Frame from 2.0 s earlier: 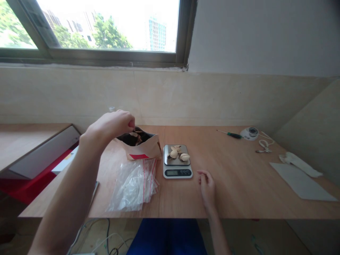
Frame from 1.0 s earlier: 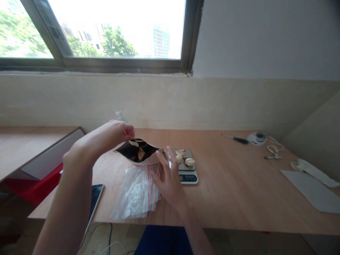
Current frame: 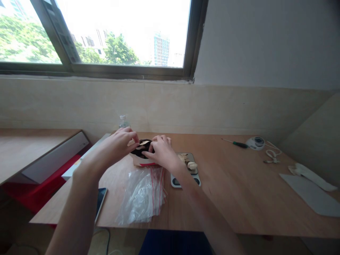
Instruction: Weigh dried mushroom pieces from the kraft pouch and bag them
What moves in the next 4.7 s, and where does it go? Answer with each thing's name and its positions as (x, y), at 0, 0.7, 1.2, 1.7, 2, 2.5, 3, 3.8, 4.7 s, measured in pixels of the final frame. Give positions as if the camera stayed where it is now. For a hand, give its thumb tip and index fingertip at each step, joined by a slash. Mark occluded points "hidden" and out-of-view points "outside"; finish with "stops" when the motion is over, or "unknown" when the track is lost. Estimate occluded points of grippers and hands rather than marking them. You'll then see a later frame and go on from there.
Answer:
kraft paper pouch with red label: (143, 157) (149, 189) (151, 185) (148, 163) (149, 158) (156, 160) (157, 157) (158, 157) (153, 146)
long pale dried mushroom piece: hidden (159, 151) (191, 177) (203, 183) (213, 188) (214, 181) stops
left hand: (140, 142)/(137, 146) (141, 157)/(141, 151) (144, 206)/(146, 186) (136, 166)/(137, 161) (136, 156)/(136, 154) (146, 173)/(148, 168) (144, 169)/(144, 170) (148, 165)/(148, 164) unknown
right hand: (142, 152)/(150, 154) (158, 155)/(158, 151) (188, 183)/(192, 179) (202, 188)/(204, 186) (213, 189)/(213, 189) (160, 181)/(148, 178) (152, 169)/(146, 170) (154, 170)/(151, 166) (199, 151)/(193, 158)

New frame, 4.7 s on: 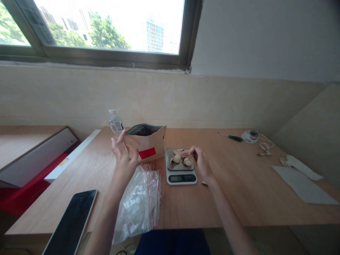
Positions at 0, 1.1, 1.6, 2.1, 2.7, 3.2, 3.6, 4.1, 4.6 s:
stack of clear zip bags: (139, 203) (139, 203) (141, 191) (133, 193) (129, 203) stops
brown dried mushroom pieces: (187, 154) (185, 163) (185, 163) (185, 163) (185, 163) (186, 163) (195, 163) (167, 191) (168, 183)
right hand: (195, 148)/(189, 155) (208, 178)/(208, 172) (208, 183)/(205, 179) (211, 182)/(209, 180) (169, 194)/(166, 188) (184, 163)/(187, 155) (190, 162)/(196, 151) (186, 157)/(185, 146) (177, 158)/(174, 154)

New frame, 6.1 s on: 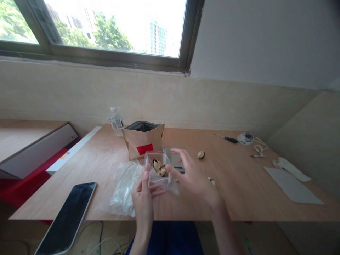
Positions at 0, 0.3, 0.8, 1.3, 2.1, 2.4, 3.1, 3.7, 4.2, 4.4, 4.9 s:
single clear zip bag: (158, 170) (169, 168) (174, 187) (178, 186) (178, 187) (180, 186) (180, 188) (179, 187) (179, 187) (180, 188) (178, 190)
brown dried mushroom pieces: (163, 172) (171, 174) (178, 190) (182, 188) (181, 189) (182, 188) (183, 190) (182, 189) (182, 190) (182, 191) (182, 194)
bunch of pale dried mushroom pieces: (157, 166) (161, 167) (166, 190) (171, 188) (171, 188) (173, 188) (173, 190) (173, 189) (173, 190) (173, 191) (170, 193)
left hand: (149, 172)/(148, 164) (151, 173)/(155, 163) (159, 173)/(163, 173) (165, 175)/(167, 177) (163, 176)/(164, 175) (163, 177)/(166, 176) (163, 177)/(163, 177) (165, 178)/(166, 177) (164, 178)/(165, 177) (166, 179)/(168, 179) (165, 180)/(166, 180)
right hand: (168, 166)/(169, 153) (178, 170)/(171, 162) (194, 173)/(184, 175) (194, 176)/(191, 177) (198, 177)/(195, 177) (199, 177)/(196, 177) (201, 178)/(198, 178) (199, 177)/(195, 177) (199, 178)/(195, 177) (198, 178)/(194, 178) (193, 179)/(191, 179)

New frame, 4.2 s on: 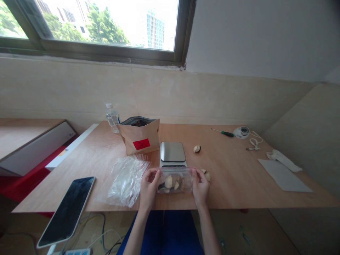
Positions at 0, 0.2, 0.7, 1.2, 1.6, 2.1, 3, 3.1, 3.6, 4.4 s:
single clear zip bag: (175, 180) (175, 181) (174, 183) (173, 181) (172, 184) (169, 184) (168, 187) (170, 186) (170, 187) (211, 160)
brown dried mushroom pieces: (178, 182) (178, 183) (178, 186) (177, 184) (175, 185) (174, 186) (171, 188) (173, 187) (174, 187) (211, 163)
bunch of pale dried mushroom pieces: (169, 183) (169, 183) (166, 185) (166, 183) (164, 185) (168, 186) (164, 189) (165, 188) (165, 189) (205, 161)
left hand: (160, 172)/(161, 171) (162, 173)/(164, 172) (161, 174)/(162, 173) (162, 175)/(164, 172) (162, 176)/(162, 176) (166, 178)/(167, 176) (162, 180)/(163, 178) (163, 180)/(163, 178) (161, 178)/(162, 177) (153, 174)/(157, 174)
right hand: (194, 170)/(191, 170) (193, 171)/(189, 171) (188, 172)/(187, 172) (185, 176)/(183, 173) (184, 177)/(183, 178) (171, 174)/(169, 178) (180, 174)/(176, 180) (181, 175)/(175, 178) (186, 176)/(182, 179) (216, 159)/(218, 153)

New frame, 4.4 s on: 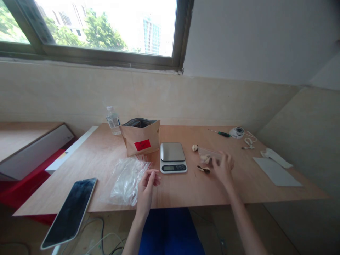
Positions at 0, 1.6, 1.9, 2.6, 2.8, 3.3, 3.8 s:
long pale dried mushroom piece: (203, 169) (169, 153) (170, 152) (170, 152) (170, 152) hidden hidden
handful of dark dried mushroom pieces: hidden hidden hidden (143, 124) (144, 119) (172, 146) (167, 142)
left hand: (155, 172)/(158, 173) (141, 125)/(142, 127) unknown
right hand: (214, 157)/(216, 152) (170, 153)/(168, 146) (188, 158)/(186, 152) (195, 161)/(191, 157) (195, 161)/(192, 157) (177, 155)/(177, 147) (181, 157)/(181, 153)

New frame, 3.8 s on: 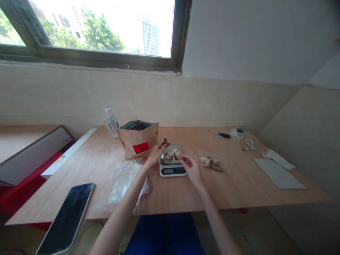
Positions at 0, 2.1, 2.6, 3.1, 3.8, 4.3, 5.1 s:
kraft paper pouch with red label: (139, 140) hidden (143, 147) (140, 140) stops
brown dried mushroom slice: hidden hidden hidden hidden (168, 153) (180, 157) (179, 157)
small brown dried mushroom piece: hidden hidden hidden hidden (182, 157) (199, 168) (202, 169)
right hand: (181, 160)/(180, 156) (197, 166)/(194, 163) (197, 167)/(194, 164) (197, 167)/(194, 164) (183, 158)/(180, 156) (195, 166)/(194, 163) (199, 167)/(199, 165)

